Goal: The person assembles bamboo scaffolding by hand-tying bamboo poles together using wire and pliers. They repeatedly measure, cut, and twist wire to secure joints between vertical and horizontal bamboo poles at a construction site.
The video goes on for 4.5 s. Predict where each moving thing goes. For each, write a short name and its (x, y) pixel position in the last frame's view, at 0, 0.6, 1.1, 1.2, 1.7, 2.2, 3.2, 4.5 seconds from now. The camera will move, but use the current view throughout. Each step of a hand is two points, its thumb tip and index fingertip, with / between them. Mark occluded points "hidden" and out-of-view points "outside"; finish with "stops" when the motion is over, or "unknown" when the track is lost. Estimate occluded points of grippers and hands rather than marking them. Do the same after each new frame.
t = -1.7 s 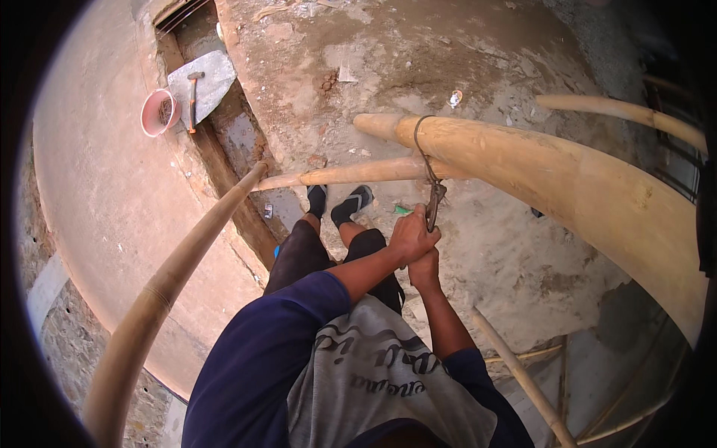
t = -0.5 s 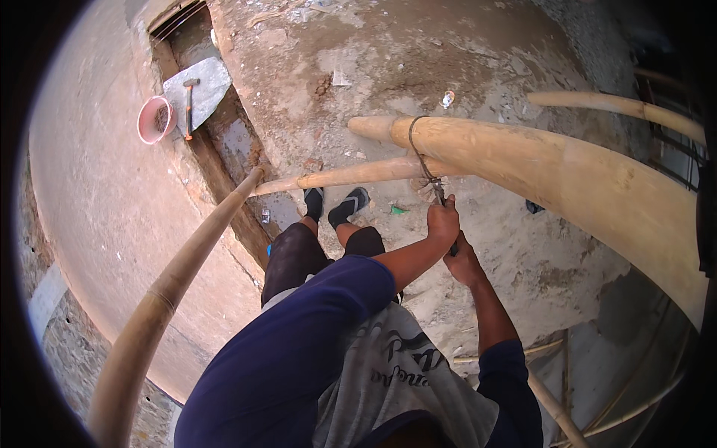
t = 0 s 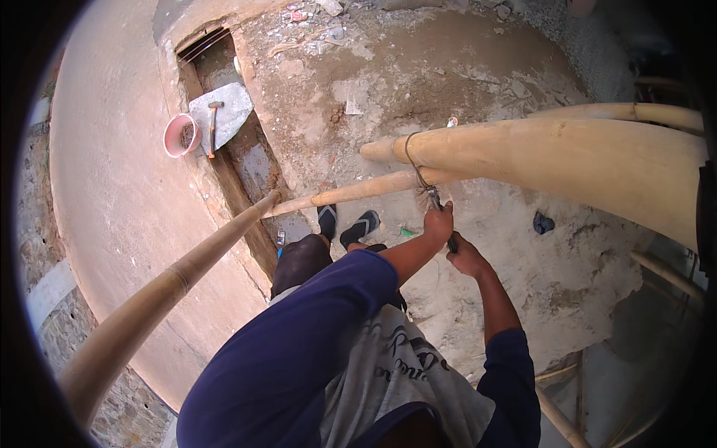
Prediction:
metal pincer pliers: (438, 208) (459, 236) (267, 320) (235, 318) (146, 297) (126, 236) (199, 167) (175, 178)
left hand: (456, 212)/(448, 221) (242, 299)/(238, 297) (275, 327)/(248, 291) (243, 327)/(230, 298) (151, 302)/(155, 292) (126, 241)/(130, 238) (191, 171)/(192, 163) (199, 165)/(200, 157)
right hand: (455, 261)/(453, 233) (461, 277)/(463, 257) (321, 332)/(284, 307) (276, 333)/(244, 308) (162, 309)/(160, 292) (140, 273)/(148, 258) (269, 204)/(280, 206) (207, 192)/(207, 189)

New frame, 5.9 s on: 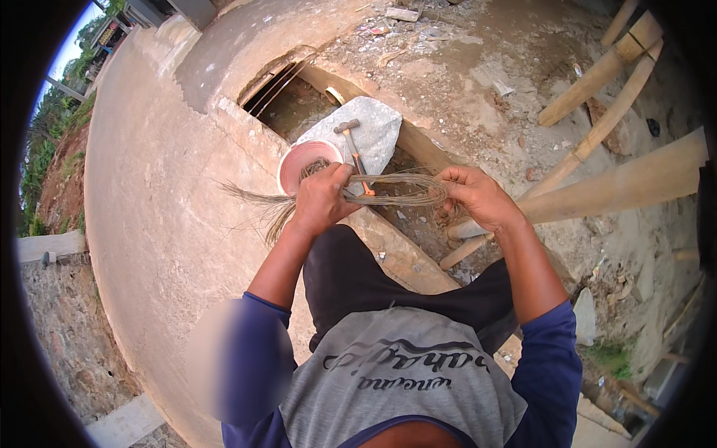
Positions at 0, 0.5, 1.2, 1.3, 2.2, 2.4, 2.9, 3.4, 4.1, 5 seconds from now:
folded bundle of tie wire: (364, 190) (361, 194) (354, 177) (317, 178) (299, 216) (296, 224) stops
thin length of tie wire: hidden hidden (437, 109) (478, 68) (386, 152) (416, 154) (393, 129) (392, 66) (411, 146) (417, 208)
left hand: (362, 195)/(350, 176) (358, 205)/(350, 175) (314, 211)/(310, 192) (290, 213)/(281, 204) (379, 131)/(397, 146) (385, 155)/(382, 165) (333, 129)/(327, 135) (250, 175)/(249, 187) (393, 141)/(401, 154) (355, 216)/(351, 224)
right hand: (440, 193)/(431, 187) (441, 167)/(431, 167) (464, 65)/(475, 72) (535, 11)/(542, 21) (392, 167)/(401, 156) (446, 152)/(453, 143) (420, 149)/(427, 149) (539, 35)/(532, 36) (447, 41)/(433, 49) (495, 100)/(494, 113)

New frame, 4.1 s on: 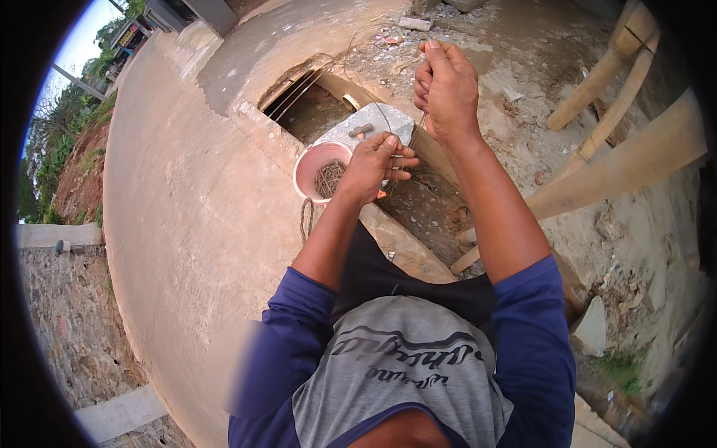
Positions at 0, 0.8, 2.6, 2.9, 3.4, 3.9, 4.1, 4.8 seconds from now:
thin length of tie wire: (408, 137) (416, 196) (439, 207) (486, 211) (528, 260) (538, 267) (529, 268) (502, 235)
left hand: (394, 135)/(402, 147) (359, 204)/(356, 213) (430, 200)/(421, 199) (452, 211)/(444, 210) (494, 249)/(489, 247) (513, 254)/(500, 254) (505, 254)/(493, 252) (477, 211)/(471, 207)
right hand: (431, 41)/(421, 49) (485, 95)/(487, 108) (448, 219)/(454, 226) (511, 222)/(516, 225) (558, 273)/(556, 275) (563, 280)/(563, 285) (557, 282)/(553, 282) (513, 243)/(508, 238)

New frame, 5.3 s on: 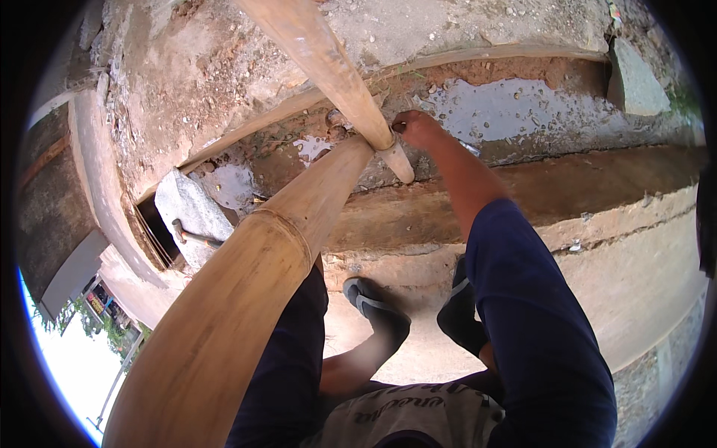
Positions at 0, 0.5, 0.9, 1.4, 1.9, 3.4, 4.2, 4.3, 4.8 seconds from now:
thin length of tie wire: (388, 146) (388, 146) (389, 149) (393, 154) (398, 157) (388, 149) (390, 150) hidden hidden
left hand: (367, 112)/(361, 117) (339, 167)/(342, 172) (368, 178)/(374, 181) (379, 161)/(384, 158) (384, 160)/(392, 161) (394, 156)/(397, 162) (255, 283)/(258, 283) (231, 298)/(238, 298) (288, 312)/(291, 308)
right hand: (396, 128)/(393, 124) (401, 141)/(400, 142) (406, 146)/(404, 151) (400, 145)/(406, 148) (405, 148)/(405, 150) (403, 161)/(403, 156) (386, 156)/(392, 169) (361, 155)/(374, 154) (204, 405)/(86, 289)

